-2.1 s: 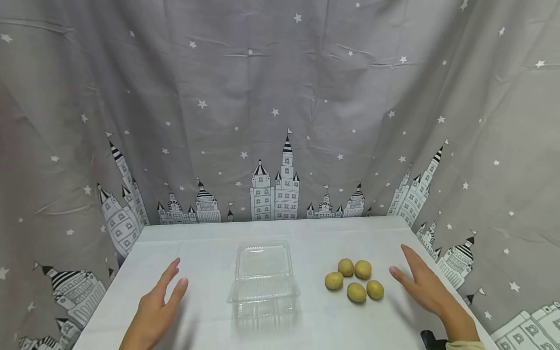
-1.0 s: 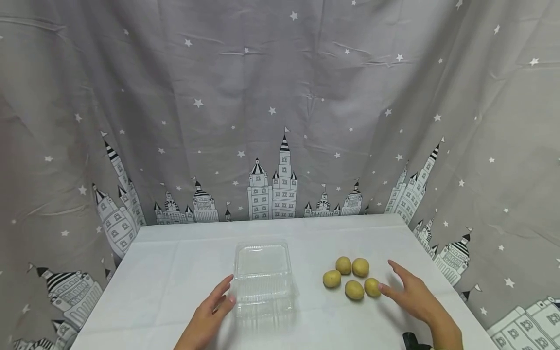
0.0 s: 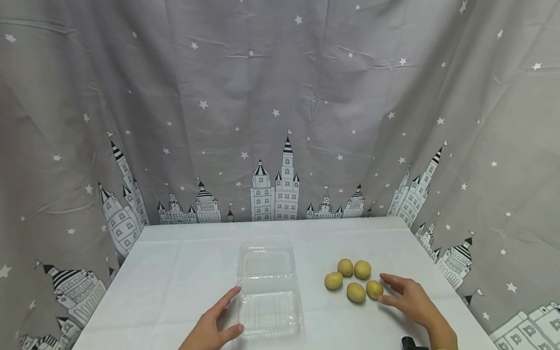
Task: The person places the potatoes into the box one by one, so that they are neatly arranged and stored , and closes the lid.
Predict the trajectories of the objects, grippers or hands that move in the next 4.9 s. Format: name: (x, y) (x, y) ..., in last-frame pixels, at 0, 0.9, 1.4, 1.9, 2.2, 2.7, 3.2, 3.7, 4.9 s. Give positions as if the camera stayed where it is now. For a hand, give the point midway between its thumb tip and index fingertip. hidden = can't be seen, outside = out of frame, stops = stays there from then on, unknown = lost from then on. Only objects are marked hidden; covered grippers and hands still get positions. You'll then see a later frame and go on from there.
small yellow potato: (374, 290) (374, 290) (374, 290) (379, 286) (375, 280) (348, 275) (323, 271) (286, 282) (249, 317)
right hand: (367, 286) (365, 288) (364, 289) (368, 283) (364, 278) (338, 272) (313, 270) (278, 279) (238, 315)

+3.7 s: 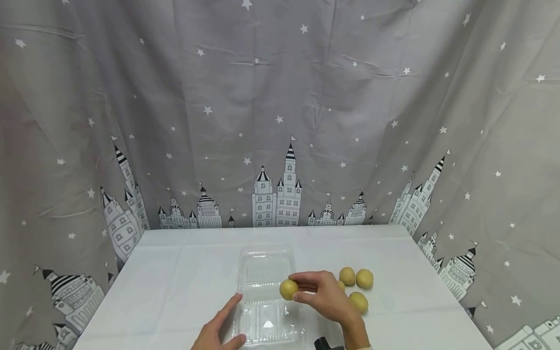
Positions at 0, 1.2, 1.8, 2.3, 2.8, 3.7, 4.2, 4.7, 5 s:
small yellow potato: (289, 290) (250, 326) stops
right hand: (280, 287) (239, 324) (238, 327) (236, 327) (236, 324) (247, 313) (265, 305) (291, 301) (301, 301)

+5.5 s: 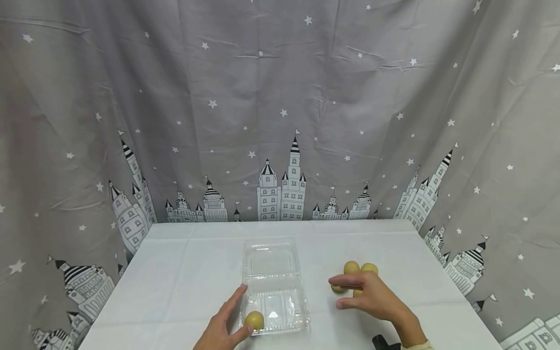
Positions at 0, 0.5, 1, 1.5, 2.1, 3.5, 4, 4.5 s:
right hand: (322, 292) (343, 287) (354, 288) (360, 291) (359, 293) (350, 295) (350, 291) (339, 285)

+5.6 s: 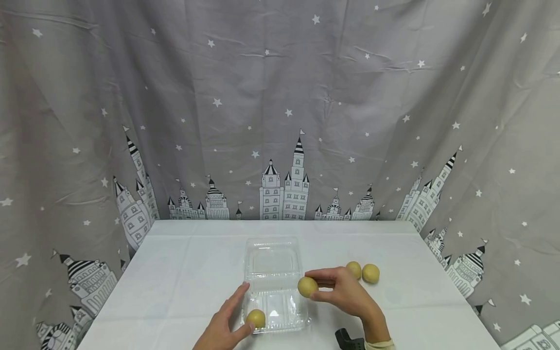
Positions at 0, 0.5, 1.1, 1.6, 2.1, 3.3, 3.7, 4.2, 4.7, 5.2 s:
small yellow potato: (307, 287) (295, 286) (285, 286) (275, 288) (267, 291) (256, 300) stops
right hand: (296, 284) (284, 284) (274, 285) (263, 286) (255, 288) (243, 297) (244, 298) (249, 293) (262, 292) (286, 289)

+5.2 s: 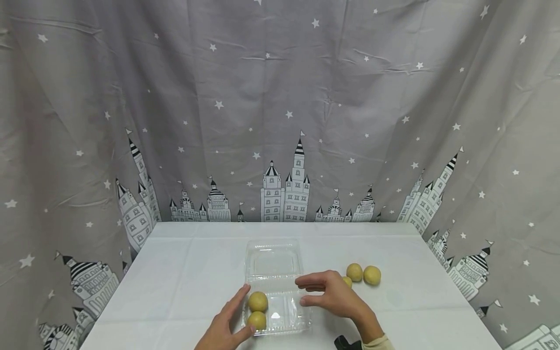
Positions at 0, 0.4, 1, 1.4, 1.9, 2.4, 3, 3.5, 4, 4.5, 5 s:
right hand: (287, 291) (308, 297) (334, 300) (351, 298) (369, 289) (373, 278) (367, 275) (362, 272) (362, 272) (364, 274) (353, 274)

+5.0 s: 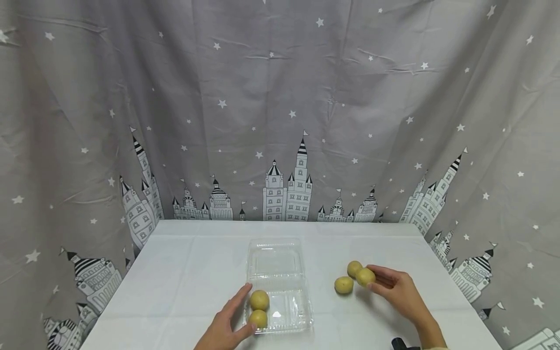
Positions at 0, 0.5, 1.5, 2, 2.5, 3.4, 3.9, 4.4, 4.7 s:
small yellow potato: (365, 277) (344, 285) (299, 294) (289, 299) (282, 307) (278, 317) stops
right hand: (355, 275) (333, 281) (289, 291) (278, 295) (270, 304) (266, 316) (265, 316) stops

